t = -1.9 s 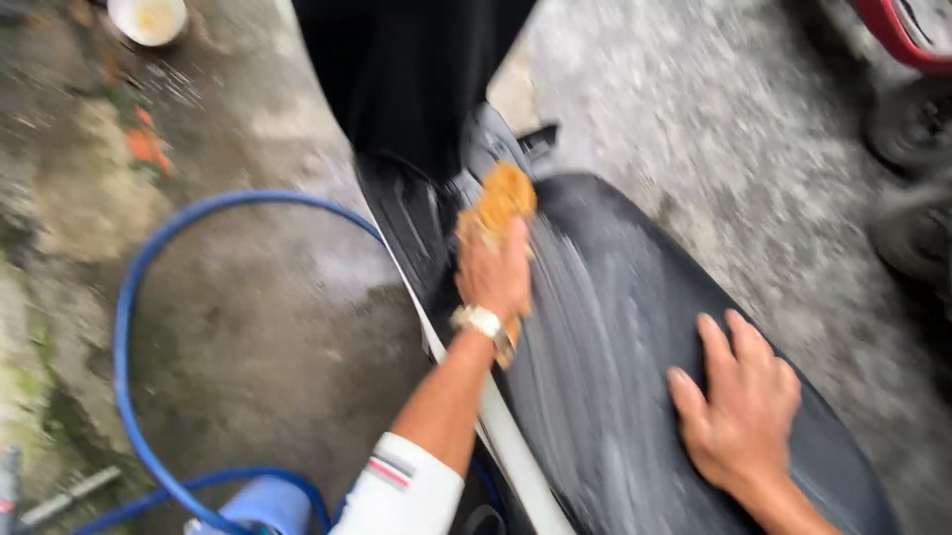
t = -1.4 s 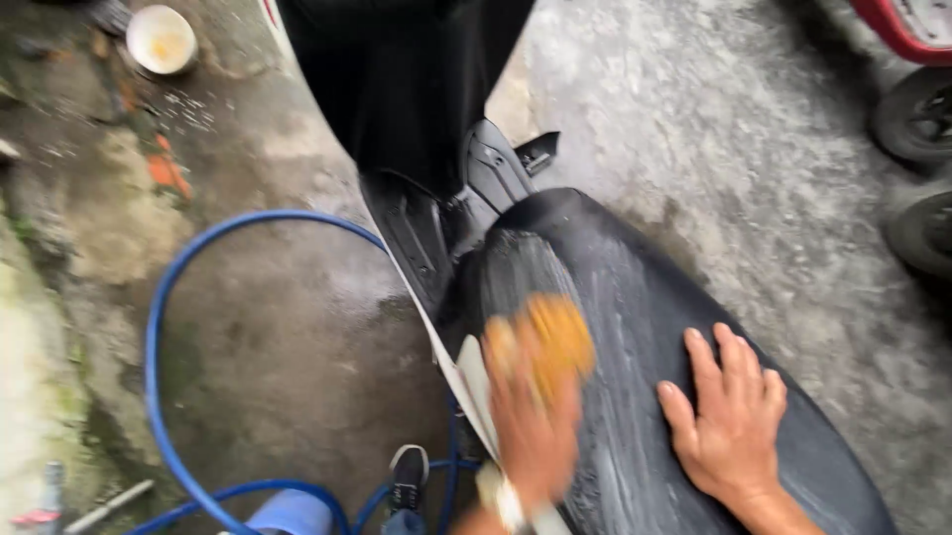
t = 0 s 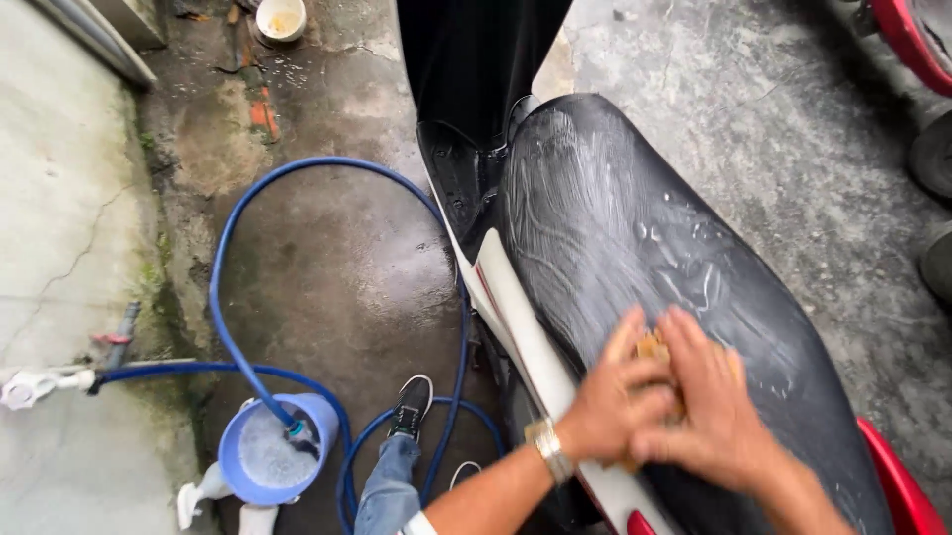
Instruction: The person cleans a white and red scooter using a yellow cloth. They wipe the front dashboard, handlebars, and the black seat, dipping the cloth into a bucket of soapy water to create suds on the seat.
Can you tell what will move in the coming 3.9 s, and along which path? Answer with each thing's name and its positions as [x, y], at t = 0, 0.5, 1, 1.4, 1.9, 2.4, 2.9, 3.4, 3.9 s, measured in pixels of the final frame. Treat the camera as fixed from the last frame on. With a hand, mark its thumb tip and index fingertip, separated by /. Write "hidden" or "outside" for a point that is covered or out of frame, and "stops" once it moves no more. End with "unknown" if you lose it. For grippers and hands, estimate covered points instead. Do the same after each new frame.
yellow cloth: [654, 364] [691, 415] [696, 443] [712, 451] [707, 463] [502, 512] outside [285, 465] [307, 445]
left hand: [668, 401]/[679, 381] [700, 449]/[696, 395] [712, 507]/[692, 427] [680, 483]/[675, 422] [698, 509]/[670, 439] [513, 533]/[509, 479] [272, 531]/[279, 516] [272, 481]/[272, 473] [286, 463]/[284, 454]
right hand: [636, 450]/[665, 322] [686, 435]/[682, 375] [686, 463]/[695, 413] [663, 522]/[702, 446] [674, 496]/[683, 458] outside/[498, 498] outside/[277, 517] [285, 489]/[272, 463] [303, 467]/[308, 464]

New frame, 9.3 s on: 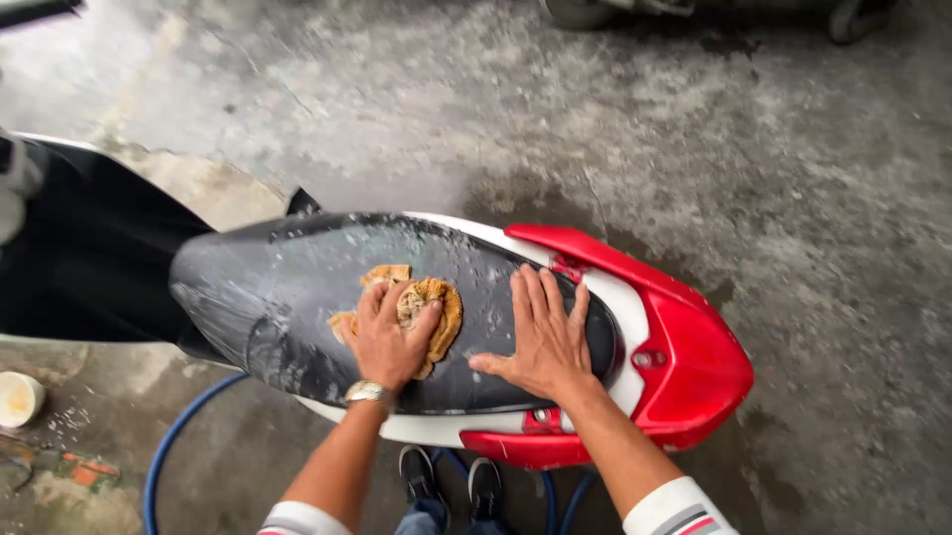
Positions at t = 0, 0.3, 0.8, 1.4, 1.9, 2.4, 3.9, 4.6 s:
yellow cloth: [405, 315] [411, 324] [314, 305] [259, 263] [244, 231] [208, 258] [198, 250] [222, 307]
left hand: [436, 305]/[412, 287] [443, 323]/[423, 301] [346, 296]/[314, 282] [283, 262]/[276, 239] [241, 213]/[262, 228] [193, 246]/[222, 253] [185, 233]/[204, 244] [233, 284]/[224, 270]
right hand: [470, 365]/[516, 276] [466, 370]/[503, 280] [471, 352]/[504, 281] [323, 299]/[355, 256] [332, 253]/[349, 225] [334, 244]/[356, 226] [328, 238]/[348, 220] [324, 231]/[356, 209]

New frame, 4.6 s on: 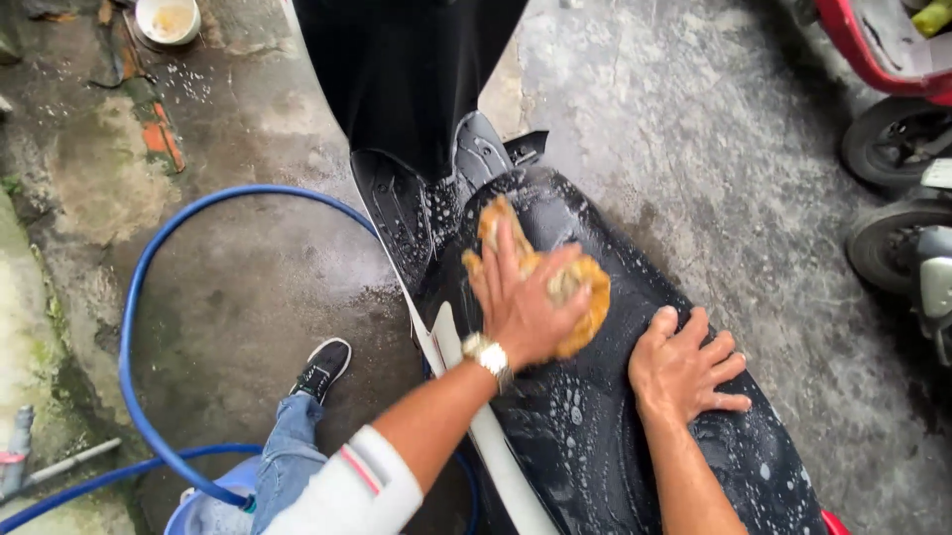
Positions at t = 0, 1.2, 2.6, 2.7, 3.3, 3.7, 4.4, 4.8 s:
yellow cloth: [538, 282] [494, 172] [581, 190] [583, 216] [611, 228] [606, 215] [622, 295] [725, 487]
left hand: [587, 290]/[573, 251] [502, 151]/[502, 170] [614, 193]/[576, 195] [624, 222]/[574, 209] [654, 215]/[613, 213] [641, 200]/[604, 198] [654, 335]/[656, 286] [716, 457]/[741, 399]
right hand: [673, 310]/[703, 311] [667, 320]/[691, 318] [667, 324]/[698, 320] [664, 320]/[695, 316] [662, 318]/[690, 315] [661, 321]/[691, 317] [682, 323]/[710, 306] [645, 484]/[696, 445]

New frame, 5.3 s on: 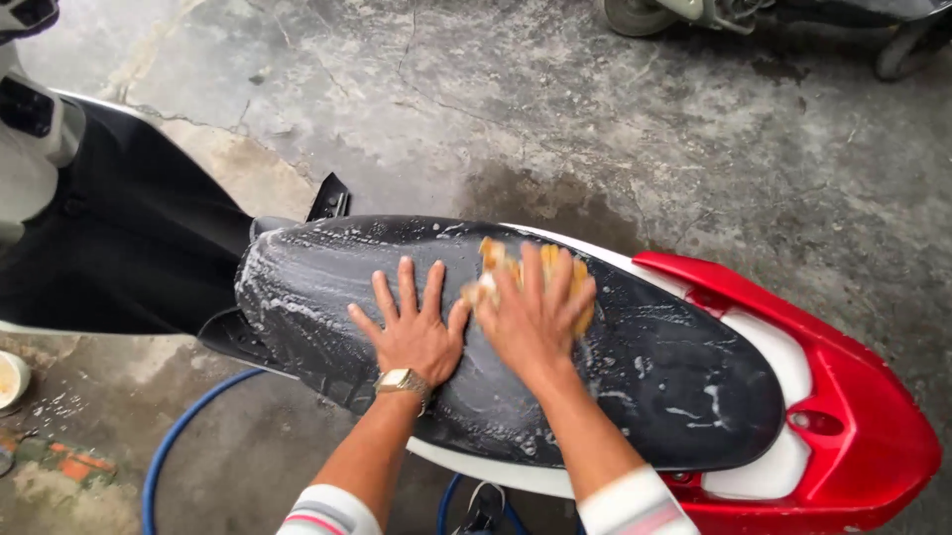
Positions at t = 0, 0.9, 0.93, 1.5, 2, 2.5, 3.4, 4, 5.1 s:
yellow cloth: [533, 285] [462, 298] [456, 314] [449, 251] [444, 244] [703, 384] [698, 376] [606, 292] [484, 233]
left hand: [464, 303]/[440, 270] [395, 284]/[389, 250] [396, 285]/[390, 251] [390, 286]/[384, 253] [390, 283]/[379, 248] [640, 377]/[640, 325] [590, 347]/[570, 301] [492, 296]/[461, 257] [462, 288]/[426, 252]
right hand: [490, 303]/[501, 280] [427, 301]/[432, 279] [425, 308]/[430, 287] [410, 243]/[425, 232] [407, 245]/[421, 224] [660, 378]/[680, 354] [649, 388]/[653, 377] [581, 308]/[577, 280] [450, 246]/[461, 228]

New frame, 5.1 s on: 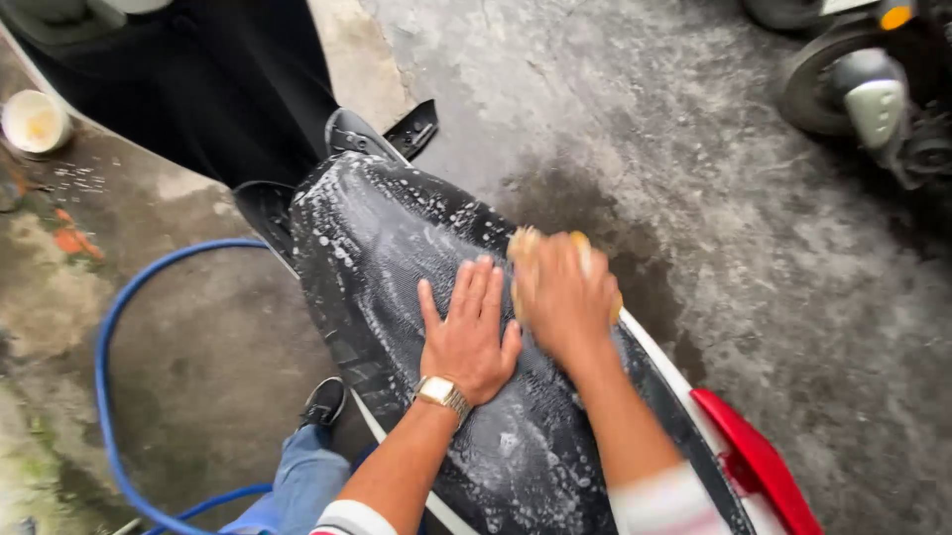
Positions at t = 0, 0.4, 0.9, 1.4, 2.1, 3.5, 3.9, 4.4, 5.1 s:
yellow cloth: [562, 275] [548, 284] [553, 285] [564, 266] [560, 290] [668, 488] outside [731, 395] outside
left hand: [514, 322]/[499, 268] [500, 320]/[495, 274] [499, 320]/[496, 272] [510, 316]/[506, 272] [489, 312]/[493, 273] [526, 391]/[534, 332] [645, 520]/[678, 452] [705, 495]/[724, 403] [689, 493]/[701, 428]
right hand: [522, 269]/[541, 254] [506, 269]/[526, 266] [514, 275]/[526, 268] [527, 249]/[546, 245] [516, 278]/[534, 272] [629, 462]/[659, 451] [672, 511]/[704, 511] [678, 383]/[676, 362] outside

